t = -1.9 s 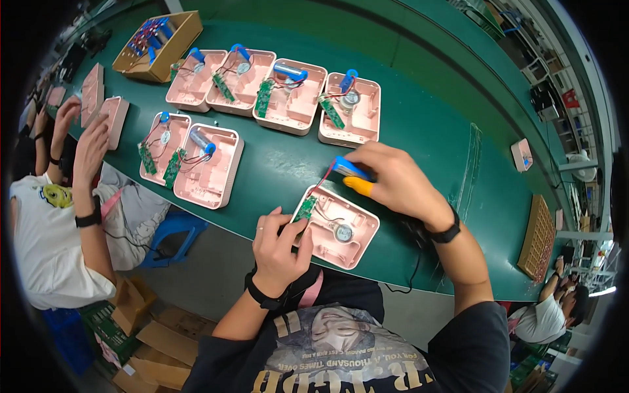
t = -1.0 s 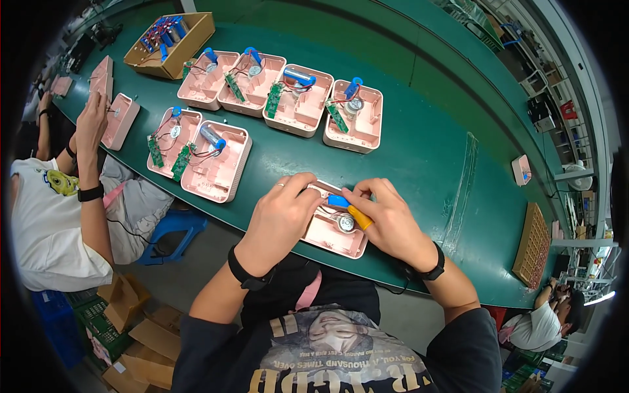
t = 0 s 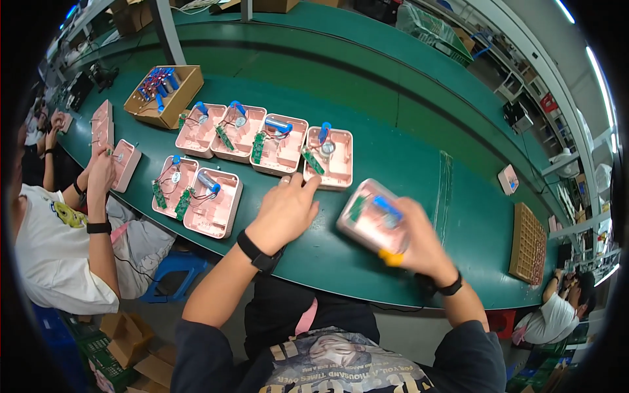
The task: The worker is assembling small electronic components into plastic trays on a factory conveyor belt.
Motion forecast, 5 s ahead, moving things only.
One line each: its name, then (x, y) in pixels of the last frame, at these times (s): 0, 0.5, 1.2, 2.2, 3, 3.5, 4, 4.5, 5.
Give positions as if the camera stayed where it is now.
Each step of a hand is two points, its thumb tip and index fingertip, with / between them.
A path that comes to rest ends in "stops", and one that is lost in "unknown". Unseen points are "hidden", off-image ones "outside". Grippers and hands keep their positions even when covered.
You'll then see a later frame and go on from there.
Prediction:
pink plastic tray: (376, 218) (432, 121) (424, 145) stops
pink plastic tray: (328, 157) (300, 230) (301, 236) (309, 249) (313, 253) (313, 252) (313, 251) (311, 252) (310, 238)
blue cylindrical battery: (387, 207) (442, 122) (446, 139) (446, 139) (446, 139) (446, 139) hidden hidden hidden
blue cylindrical battery: (324, 133) (320, 222) (346, 189) (326, 196) stops
left hand: (312, 203)/(310, 186) (286, 235)/(275, 217) (282, 218)/(280, 218) (293, 249)/(289, 222) (301, 244)/(296, 234) (300, 242)/(300, 232) (300, 244)/(301, 237) (301, 243)/(303, 237) (296, 244)/(294, 238)
right hand: (380, 253)/(391, 202) (427, 125)/(449, 113) (340, 207)/(336, 192) (331, 222)/(326, 214) (328, 231)/(320, 225) (325, 231)/(318, 223) (327, 230)/(320, 223) (333, 227)/(323, 221) (344, 250)/(335, 228)

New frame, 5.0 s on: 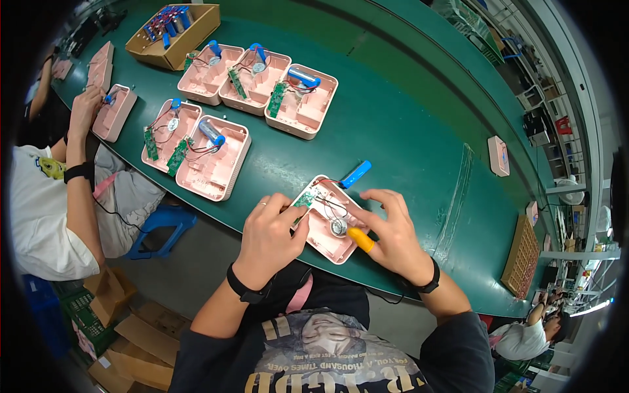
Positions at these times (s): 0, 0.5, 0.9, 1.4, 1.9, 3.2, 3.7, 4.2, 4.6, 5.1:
pink plastic tray: (329, 219) (345, 223) (331, 228) (326, 229) (308, 217) (452, 102) (485, 129) stops
pink plastic tray: (213, 158) (213, 158) (213, 158) (213, 158) (213, 158) (300, 200) (317, 218) (318, 221) (315, 218) (329, 238)
blue cylindrical battery: (355, 174) (355, 174) (355, 174) (358, 197) (330, 205) (460, 109) (491, 133) stops
blue cylindrical battery: (211, 133) (211, 133) (211, 133) (211, 133) (211, 133) (318, 183) (350, 217) (374, 174) stops
left hand: (303, 218)/(303, 210) (302, 218)/(302, 211) (302, 217)/(302, 210) (302, 218)/(301, 212) (302, 217)/(301, 212) (295, 236)/(290, 221) (308, 179)/(301, 170) (299, 180)/(296, 181) (294, 223)/(285, 198) (309, 222)/(313, 193)
right hand: (354, 232)/(350, 207) (338, 243)/(334, 216) (355, 224)/(352, 198) (357, 205)/(352, 188) (351, 217)/(348, 201) (442, 109)/(465, 106) (348, 215)/(339, 198) (344, 202)/(342, 188) (350, 196)/(351, 185) (346, 213)/(341, 204)

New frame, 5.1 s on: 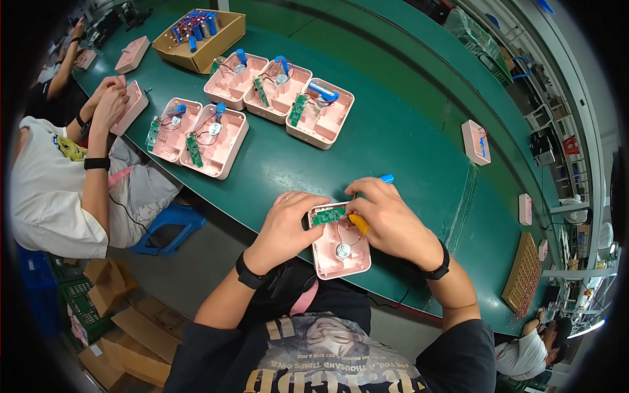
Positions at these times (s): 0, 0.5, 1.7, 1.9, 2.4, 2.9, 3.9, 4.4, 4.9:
pink plastic tray: (340, 239) (341, 241) (339, 220) (341, 216) (336, 213) stops
left hand: (320, 226)/(326, 200) (321, 224)/(326, 212) (314, 221)/(311, 216) (313, 220)/(309, 216) (303, 218)/(300, 216) (301, 218)/(299, 215) (308, 219)/(307, 213) stops
right hand: (355, 219)/(351, 211) (355, 223)/(351, 212) (364, 217)/(363, 200) (352, 228)/(354, 208) (380, 227)/(373, 211) (351, 228)/(344, 220) (343, 230)/(341, 210) (338, 229)/(336, 208) (347, 215)/(347, 193)

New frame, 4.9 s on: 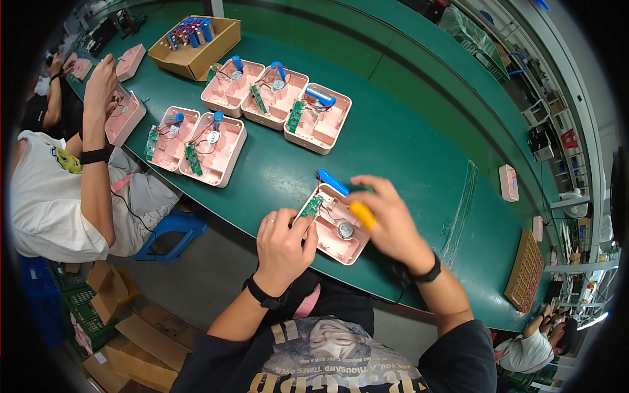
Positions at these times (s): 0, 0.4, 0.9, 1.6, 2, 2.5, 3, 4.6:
pink plastic tray: (334, 224) (343, 232) (324, 226) (329, 225) (399, 175) (456, 122) (473, 148) (473, 148)
pink plastic tray: (212, 149) (212, 149) (212, 149) (212, 149) (215, 146) (276, 191) (326, 214) (334, 243)
blue cylindrical battery: (333, 183) (342, 173) (336, 213) (342, 213) (415, 167) (465, 125) (480, 152) (480, 152)
blue cylindrical battery: (218, 119) (218, 119) (218, 119) (218, 119) (218, 119) (284, 165) (367, 200) hidden
left hand: (309, 225)/(307, 219) (304, 230)/(302, 227) (308, 231)/(304, 228) (308, 228)/(305, 224) (253, 195)/(239, 178) (276, 240)/(279, 227) (305, 242)/(309, 230) (317, 228)/(318, 202)
right hand: (347, 220)/(346, 198) (344, 186)/(340, 173) (353, 227)/(342, 209) (332, 265)/(341, 207) (395, 199)/(416, 154) (448, 122)/(470, 121) (361, 209)/(355, 184) (352, 223)/(347, 215)

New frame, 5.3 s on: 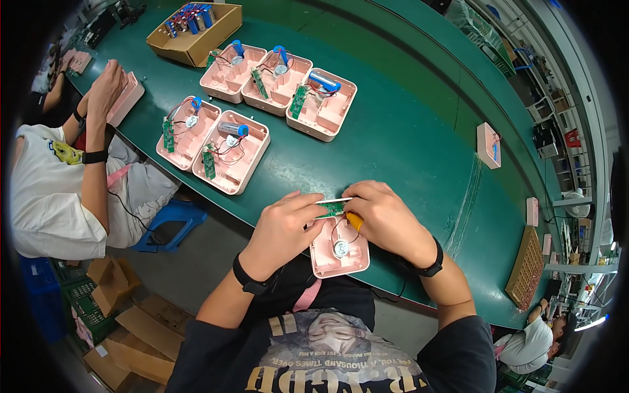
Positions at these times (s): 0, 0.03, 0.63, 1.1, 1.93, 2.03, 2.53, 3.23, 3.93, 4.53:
pink plastic tray: (338, 239) (338, 238) (339, 240) (341, 239) (337, 216) (335, 220) (331, 216) stops
left hand: (319, 221)/(323, 211) (319, 221)/(322, 211) (320, 221)/(324, 215) (322, 221)/(323, 214) (311, 217)/(307, 215) (310, 218)/(306, 216) (303, 217)/(298, 215) (301, 217)/(296, 213) (307, 219)/(305, 212) (312, 219)/(310, 214)
right hand: (353, 218)/(349, 211) (353, 219)/(349, 211) (356, 223)/(351, 212) (356, 218)/(349, 209) (350, 228)/(352, 206) (351, 229)/(351, 207) (359, 226)/(347, 220) (358, 226)/(352, 224) (336, 231)/(340, 203) (339, 215)/(342, 202)

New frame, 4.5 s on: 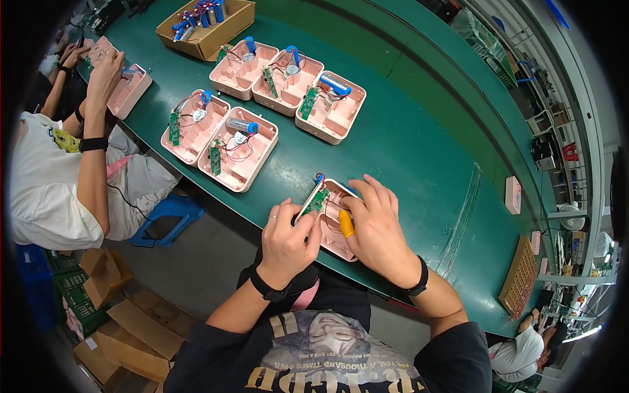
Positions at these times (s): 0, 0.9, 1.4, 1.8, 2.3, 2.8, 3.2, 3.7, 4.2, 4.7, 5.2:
pink plastic tray: (332, 220) (338, 220) (355, 227) (344, 223) (346, 219) (356, 226) (361, 233) (383, 202) (466, 120) (486, 140) (486, 140)
pink plastic tray: (238, 148) (238, 148) (238, 148) (238, 148) (238, 148) (238, 148) (238, 148) (254, 163) (328, 203) (326, 205) (327, 208)
blue cylindrical battery: (322, 180) (322, 180) (345, 179) (356, 214) (356, 211) (359, 212) (362, 217) (396, 190) (473, 125) (492, 145) (492, 145)
blue cylindrical battery: (242, 126) (242, 126) (242, 126) (242, 126) (242, 126) (242, 126) (242, 126) (242, 126) (349, 193) (354, 211) (367, 183)
left hand: (316, 220)/(314, 216) (312, 222)/(311, 218) (307, 222)/(322, 205) (307, 222)/(321, 204) (305, 222)/(315, 203) (319, 193)/(320, 185) (317, 199)/(319, 190) (262, 207)/(261, 193) (307, 245)/(314, 237) (304, 196)/(301, 186) (310, 193)/(308, 192)
right hand: (343, 218)/(346, 205) (346, 228)/(345, 209) (347, 182)/(341, 171) (353, 225)/(350, 209) (367, 228)/(361, 215) (359, 232)/(358, 220) (350, 239)/(349, 219) (362, 226)/(388, 183) (453, 123)/(474, 130) (362, 213)/(355, 197) (367, 188)/(363, 173)

